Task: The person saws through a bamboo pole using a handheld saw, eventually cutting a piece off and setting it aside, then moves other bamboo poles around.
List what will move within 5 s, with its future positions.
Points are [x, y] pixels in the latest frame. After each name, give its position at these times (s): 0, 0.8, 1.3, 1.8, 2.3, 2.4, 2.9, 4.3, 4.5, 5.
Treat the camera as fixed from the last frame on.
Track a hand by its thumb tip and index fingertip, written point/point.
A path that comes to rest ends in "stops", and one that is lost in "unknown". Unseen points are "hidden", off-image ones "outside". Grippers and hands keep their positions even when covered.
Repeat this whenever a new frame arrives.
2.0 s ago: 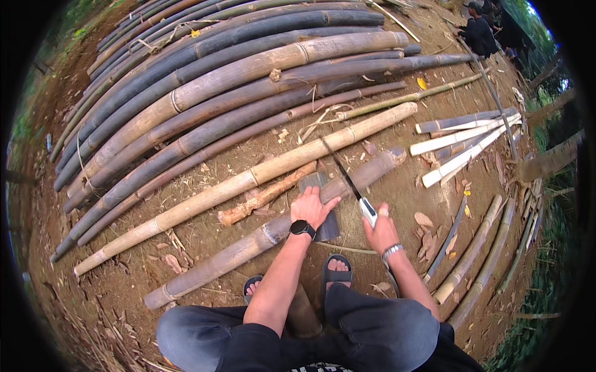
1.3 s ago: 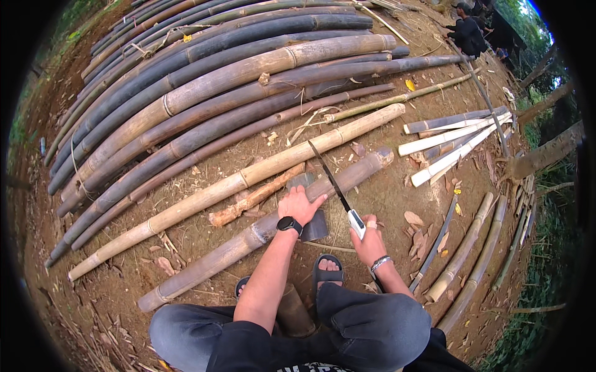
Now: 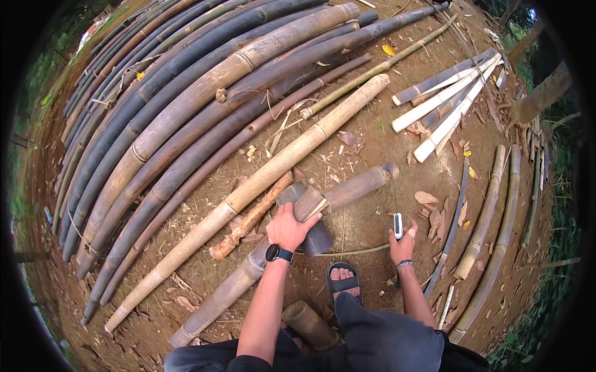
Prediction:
hand saw with white and black handle: [398, 214] [382, 226] [380, 213] [393, 228] [401, 212] stops
long gray-brown bamboo pole: [248, 273] [249, 272] [249, 271] [248, 274] [248, 273] [246, 271] [235, 279] [258, 286] stops
short bamboo end piece: [361, 186] [360, 187] [352, 189] [352, 189] [354, 190] [354, 185] [376, 181] [409, 220] [398, 237] [370, 247]
left hand: [319, 215]/[291, 211] [318, 217]/[288, 209] [317, 218]/[287, 212] [318, 218]/[288, 211] [318, 217]/[288, 212] [316, 216]/[286, 212] [310, 224]/[282, 217] [339, 242]/[306, 224] [338, 241]/[307, 223] [337, 243]/[301, 223]
right hand: [391, 230]/[412, 217] [335, 215]/[325, 182] [378, 256]/[394, 242] [387, 269]/[400, 262] [338, 208]/[347, 178] [336, 200]/[334, 177] [360, 204]/[345, 182] [391, 253]/[386, 230] [386, 261]/[381, 232] [354, 264]/[371, 228]

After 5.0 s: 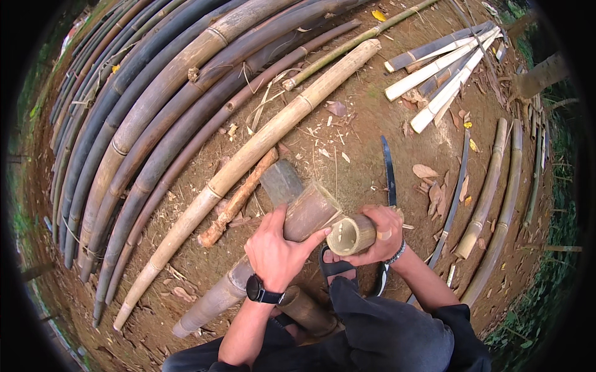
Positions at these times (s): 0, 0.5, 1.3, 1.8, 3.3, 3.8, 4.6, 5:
long gray-brown bamboo pole: [238, 281] [242, 283] [254, 334] [255, 331] [258, 260] [231, 269] [235, 272] [222, 278]
short bamboo end piece: [363, 232] [383, 225] [418, 285] [421, 278] [360, 166] [343, 174] [361, 175] [344, 166]
left hand: [325, 230]/[285, 208] [329, 234]/[288, 211] [329, 313]/[297, 265] [328, 304]/[303, 257] [315, 212]/[285, 193] [307, 201]/[276, 192] [317, 204]/[286, 198] [294, 203]/[265, 201]
right hand: [346, 250]/[364, 211] [394, 230]/[360, 212] [396, 315]/[389, 255] [401, 307]/[377, 257] [346, 196]/[346, 183] [334, 203]/[331, 179] [341, 195]/[337, 173] [326, 187]/[317, 168]

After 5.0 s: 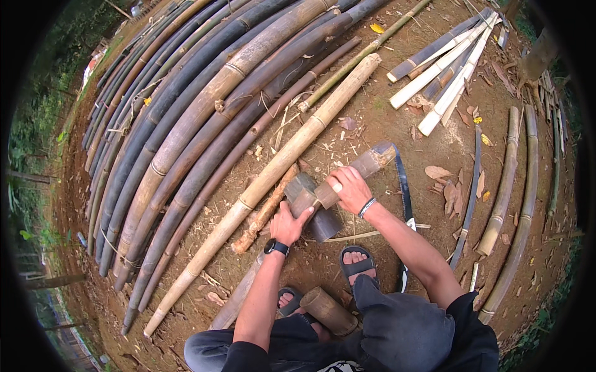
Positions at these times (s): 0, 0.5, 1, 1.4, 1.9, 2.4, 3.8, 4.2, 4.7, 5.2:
hand saw with white and black handle: [409, 214] [409, 214] [409, 214] [409, 214] [409, 214] [409, 214] [416, 219] [342, 229] stops
short bamboo end piece: [356, 173] [343, 158] [347, 164] [347, 165] [343, 162] [342, 161] [333, 159] stops
left hand: [314, 208]/[290, 209] [315, 212]/[300, 218] [318, 214]/[300, 219] [317, 214]/[299, 217] [315, 213]/[299, 216] [314, 212]/[298, 212] [316, 218]/[291, 214] [317, 218]/[292, 213] [317, 218]/[294, 209] [316, 219]/[311, 197]
right hand: [342, 193]/[332, 176] [333, 180]/[322, 174] [339, 184]/[327, 178] [338, 184]/[326, 177] [338, 187]/[323, 175] [340, 185]/[320, 168] [425, 243]/[434, 234] [374, 241]/[384, 231] stops

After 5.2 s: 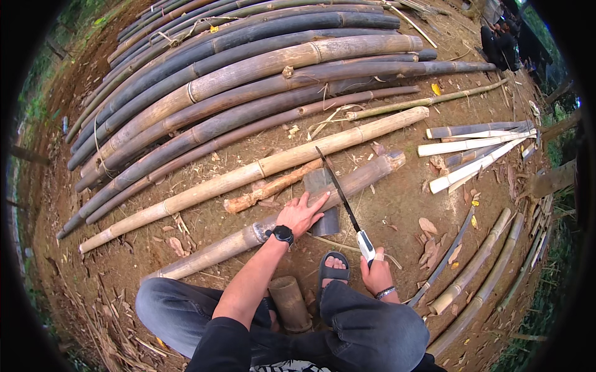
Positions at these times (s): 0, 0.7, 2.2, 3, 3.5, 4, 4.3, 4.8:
hand saw with white and black handle: [358, 229] [356, 223] [357, 216] [389, 226] [394, 257] [403, 252] stops
long gray-brown bamboo pole: [244, 240] [241, 242] [241, 242] [245, 241] [253, 236] [255, 236] stops
short bamboo end piece: [372, 173] [372, 173] [372, 173] [372, 173] [372, 173] [367, 164] [386, 148] [374, 153]
left hand: [322, 214]/[328, 192] [319, 211]/[324, 189] [319, 207]/[322, 185] [318, 211]/[322, 188] [323, 214]/[312, 186] [321, 215]/[329, 191] [326, 215]/[333, 192] [327, 215]/[334, 191]
right hand: [363, 258]/[376, 251] [366, 253]/[380, 246] [367, 247]/[380, 237] [392, 254]/[399, 252] [395, 269]/[405, 267] [346, 178]/[368, 175] [350, 178]/[383, 163] [354, 189]/[383, 166]

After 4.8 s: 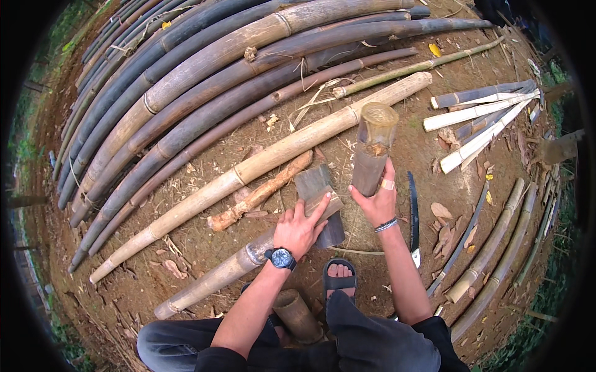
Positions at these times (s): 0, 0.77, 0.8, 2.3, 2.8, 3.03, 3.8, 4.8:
short bamboo end piece: [373, 149] [354, 152] [350, 150] [381, 160] [387, 166] [389, 165] [387, 180] [370, 195]
left hand: [324, 222]/[328, 195] [322, 221]/[329, 196] [322, 222]/[329, 196] [324, 223]/[330, 196] [323, 223]/[328, 197] [323, 223]/[329, 197] [321, 229]/[331, 204] [266, 277]/[254, 256]
right hand: [353, 188]/[386, 156] [353, 196]/[378, 156] [353, 192]/[377, 151] [353, 171]/[373, 159] [357, 172]/[372, 164] [358, 171]/[371, 164] [405, 159]/[424, 148] [391, 217]/[380, 194]

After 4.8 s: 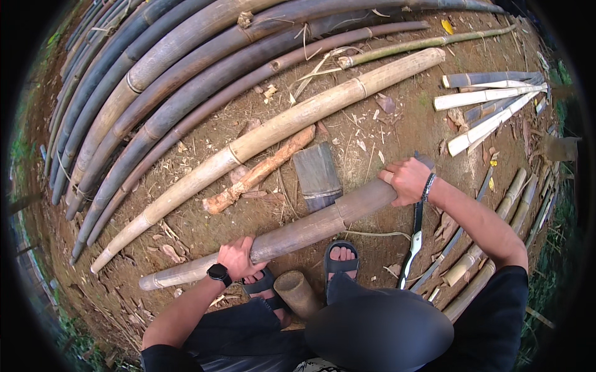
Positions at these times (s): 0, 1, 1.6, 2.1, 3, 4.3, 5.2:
long gray-brown bamboo pole: [250, 253] [238, 237] [212, 227] [140, 211] hidden [487, 221] [483, 222]
short bamboo end piece: [384, 191] [433, 290] [441, 252] [451, 177] stops
left hand: [266, 261]/[252, 240] [246, 256]/[235, 216] [218, 242]/[207, 213] [162, 257]/[127, 212] unknown
right hand: [396, 202]/[386, 177] [416, 284]/[426, 292] [422, 246]/[433, 249] [424, 198]/[434, 198] [466, 270]/[557, 241] [447, 250]/[459, 251] [439, 259]/[436, 258]

